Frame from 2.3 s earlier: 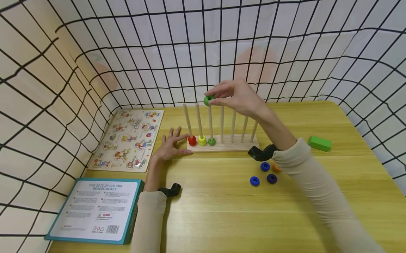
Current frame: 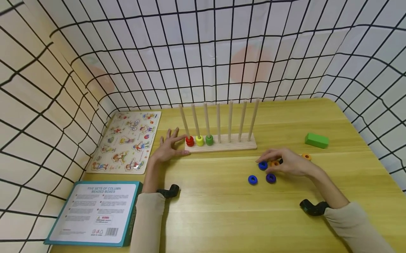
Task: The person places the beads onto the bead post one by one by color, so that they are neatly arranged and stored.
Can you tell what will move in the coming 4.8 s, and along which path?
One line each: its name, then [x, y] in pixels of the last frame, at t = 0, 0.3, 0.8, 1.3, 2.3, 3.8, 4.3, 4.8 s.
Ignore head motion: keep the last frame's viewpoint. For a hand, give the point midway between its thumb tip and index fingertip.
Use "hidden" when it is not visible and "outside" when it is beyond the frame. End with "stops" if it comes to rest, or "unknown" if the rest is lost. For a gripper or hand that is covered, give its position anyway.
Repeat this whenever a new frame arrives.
blue bead: [263, 165] [262, 165] [257, 162] [256, 156] [242, 115] [217, 104] [218, 110] [218, 141]
right hand: [263, 167] [262, 165] [258, 163] [257, 157] [246, 115] [219, 104] [221, 106] [239, 112]

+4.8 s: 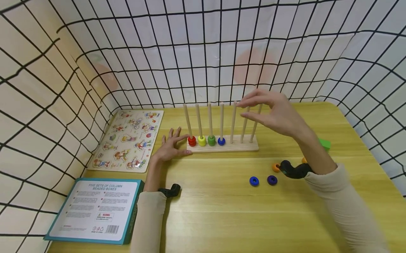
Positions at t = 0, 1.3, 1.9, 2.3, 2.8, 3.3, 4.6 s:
blue bead: [254, 181] [253, 173] [250, 169] [246, 156] [241, 115] [226, 100] [222, 104]
right hand: [243, 113] [254, 174] [251, 169] [249, 156] [244, 115] [229, 102] [224, 105]

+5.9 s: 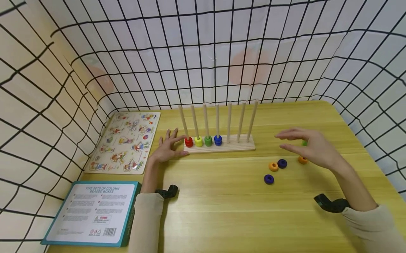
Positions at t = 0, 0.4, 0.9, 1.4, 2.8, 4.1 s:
orange bead: [273, 167] [273, 167] [272, 166] [271, 166] [263, 112] [229, 101]
right hand: [281, 141] [281, 161] [275, 165] [271, 165] [266, 112] [231, 102]

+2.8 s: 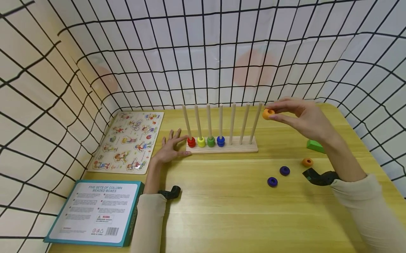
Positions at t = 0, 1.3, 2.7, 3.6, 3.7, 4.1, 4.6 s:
orange bead: [268, 114] [234, 103] [231, 143] stops
right hand: [271, 114] [236, 103] [308, 127] [304, 163] stops

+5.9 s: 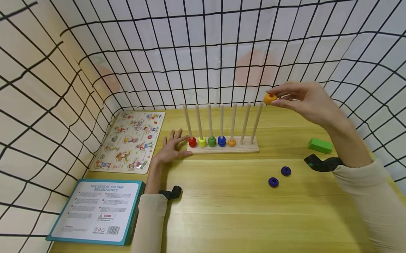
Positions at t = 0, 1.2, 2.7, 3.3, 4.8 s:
orange bead: [270, 98] [234, 103] [232, 140] stops
dark purple bead: [286, 171] [286, 171] [286, 171] [285, 169] [279, 110]
right hand: [273, 98] [237, 105] [291, 141] [286, 167] [283, 111]

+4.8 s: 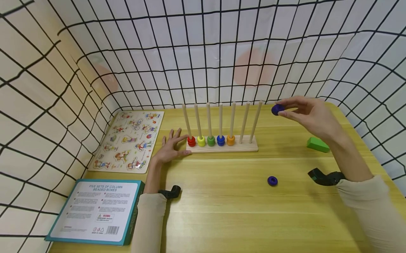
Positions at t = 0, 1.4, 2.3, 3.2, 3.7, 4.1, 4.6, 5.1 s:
dark purple bead: [278, 110] [248, 103] [241, 141] stops
dark purple bead: [273, 181] [273, 181] [273, 181] [272, 181] [271, 178] [269, 177] [272, 123] [253, 95]
right hand: [281, 110] [250, 103] [275, 122] [273, 182] [272, 178] [271, 175] [277, 124] [256, 96]

